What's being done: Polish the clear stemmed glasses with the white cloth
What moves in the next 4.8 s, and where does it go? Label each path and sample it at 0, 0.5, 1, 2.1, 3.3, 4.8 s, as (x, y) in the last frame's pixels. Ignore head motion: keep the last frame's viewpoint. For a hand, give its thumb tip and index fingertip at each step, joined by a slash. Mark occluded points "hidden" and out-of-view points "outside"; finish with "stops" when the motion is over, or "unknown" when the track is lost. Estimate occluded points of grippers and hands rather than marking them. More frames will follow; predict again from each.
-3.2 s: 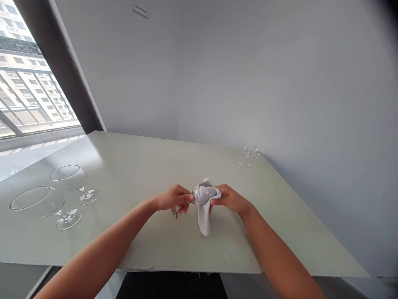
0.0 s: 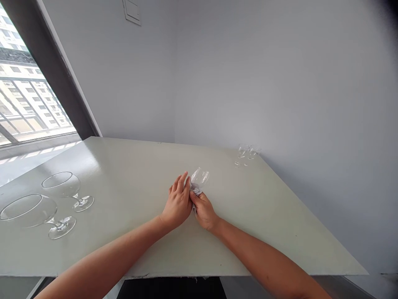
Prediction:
white cloth: (196, 194) (188, 205) (185, 190) (187, 220) (192, 220) (192, 216)
clear stemmed glass: (198, 183) (181, 184) (174, 183) (175, 181) (228, 155) (227, 155)
left hand: (189, 195)/(193, 179) (184, 183)/(184, 177) (178, 179)/(180, 182) (183, 189)/(171, 166) (196, 207)/(197, 189) (60, 215)/(30, 215)
right hand: (192, 190)/(186, 185) (192, 191)/(187, 196) (188, 209)/(175, 205) (183, 187)/(184, 186) (226, 161)/(227, 166) (201, 191)/(198, 188)

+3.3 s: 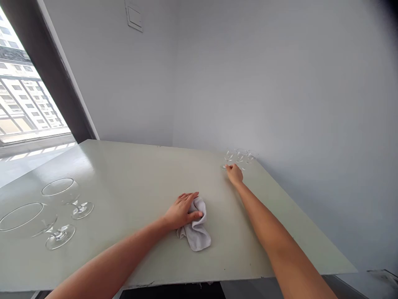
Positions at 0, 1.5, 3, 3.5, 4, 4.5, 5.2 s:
white cloth: (197, 226) (196, 222) (197, 215) (195, 212) (199, 209) (202, 206) (198, 207)
clear stemmed glass: (37, 225) (37, 226) (188, 196) (188, 200) (192, 196) stops
left hand: (199, 213)/(200, 194) (61, 225)/(28, 225) (194, 200)/(190, 184) (189, 199)/(194, 187) (195, 200)/(195, 188) (196, 202)/(197, 190) (192, 197)/(194, 189)
right hand: (226, 166)/(226, 170) (204, 196)/(200, 194) (206, 204)/(199, 200) (198, 208)/(191, 203) (204, 197)/(202, 200) (207, 198)/(204, 200) (206, 195)/(201, 196)

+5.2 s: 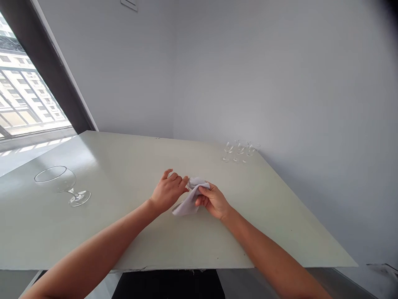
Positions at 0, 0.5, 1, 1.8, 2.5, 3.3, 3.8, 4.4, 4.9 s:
white cloth: (192, 197) (195, 199) (217, 171) (203, 181) (189, 207) (197, 185) (195, 195) (192, 198) (189, 198)
clear stemmed glass: (187, 184) (186, 197) (183, 181) (195, 181) (192, 183) (173, 180) (175, 177) (179, 181) (166, 171)
left hand: (187, 188)/(190, 180) (187, 200)/(177, 208) (180, 185)/(178, 192) (189, 190)/(193, 183) (189, 186)/(194, 178) (174, 170)/(176, 174) (173, 169)/(179, 169) (188, 193)/(180, 170) (178, 178)/(167, 160)
right hand: (201, 185)/(196, 187) (200, 206)/(197, 210) (216, 182)/(208, 177) (212, 176)/(203, 175) (195, 195)/(191, 195) (196, 199)/(192, 193) (198, 190)/(199, 188) (200, 181)/(194, 181) (202, 184)/(199, 183)

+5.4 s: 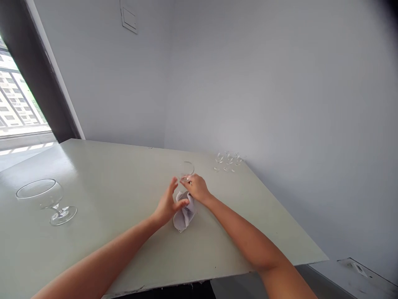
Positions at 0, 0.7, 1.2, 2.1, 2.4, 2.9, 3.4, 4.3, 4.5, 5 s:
white cloth: (184, 212) (190, 215) (187, 207) (201, 200) (202, 201) (204, 196) (196, 197) (184, 220) (186, 221) (195, 221)
clear stemmed glass: (188, 173) (209, 162) stops
clear stemmed glass: (47, 200) (47, 200) (47, 200) (47, 200) (49, 200) (160, 174) (172, 190) (178, 195) (179, 194) (182, 203)
left hand: (188, 201)/(176, 177) (192, 220)/(192, 197) (189, 209)/(182, 189) (60, 212)/(7, 216) (70, 195)/(47, 193) (164, 181)/(157, 172) (180, 195)/(178, 182) (180, 198)/(185, 188) (180, 197)/(189, 189) (188, 214)/(189, 200)
right hand: (183, 181)/(181, 181) (205, 166)/(206, 169) (187, 202)/(190, 198) (208, 183)/(205, 183) (209, 182)/(206, 184) (214, 180)/(211, 180) (194, 195)/(189, 191) (190, 201)/(183, 207) (191, 198)/(186, 206) (189, 215)/(189, 220)

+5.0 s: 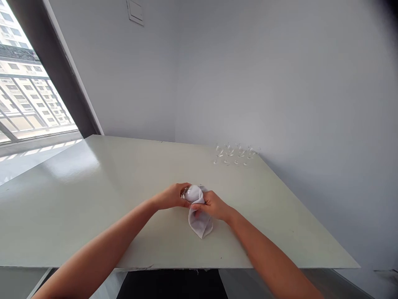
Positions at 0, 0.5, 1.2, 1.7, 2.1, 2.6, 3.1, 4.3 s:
white cloth: (199, 212) (195, 203) (196, 201) (201, 198) (197, 206) (214, 180) (198, 184) (192, 190)
clear stemmed glass: (188, 194) (191, 186) (192, 187) (195, 184) (191, 192) (187, 187) (190, 187) (198, 180)
left hand: (194, 205)/(196, 192) (187, 190)/(186, 187) (187, 189)/(189, 184) (189, 190)/(192, 184) (188, 198)/(184, 195) (183, 193)/(181, 196) (181, 194)/(183, 198) (192, 195)/(195, 178)
right hand: (194, 206)/(195, 210) (199, 197)/(195, 206) (202, 189)/(196, 204) (208, 180)/(203, 193) (198, 205)/(196, 210) (215, 182)/(213, 185) (195, 196)/(187, 185) (195, 190)/(191, 189)

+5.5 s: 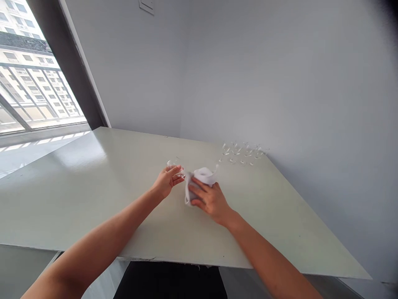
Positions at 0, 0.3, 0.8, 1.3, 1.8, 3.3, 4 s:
white cloth: (199, 183) (196, 195) (195, 198) (188, 203) (186, 209) (189, 201) (200, 195)
clear stemmed glass: (178, 170) (185, 173) (184, 172) (176, 165) (189, 184) (220, 158) (219, 157)
left hand: (180, 167)/(180, 168) (184, 171)/(189, 172) (189, 178)/(185, 162) (185, 173)/(174, 156) (197, 193)/(185, 166) (191, 183)/(193, 177) (193, 183)/(192, 185)
right hand: (197, 196)/(192, 188) (199, 200)/(195, 197) (202, 183)/(198, 185) (200, 188)/(195, 191) (192, 184)/(191, 184) (216, 160)/(215, 166) (212, 175)/(213, 179)

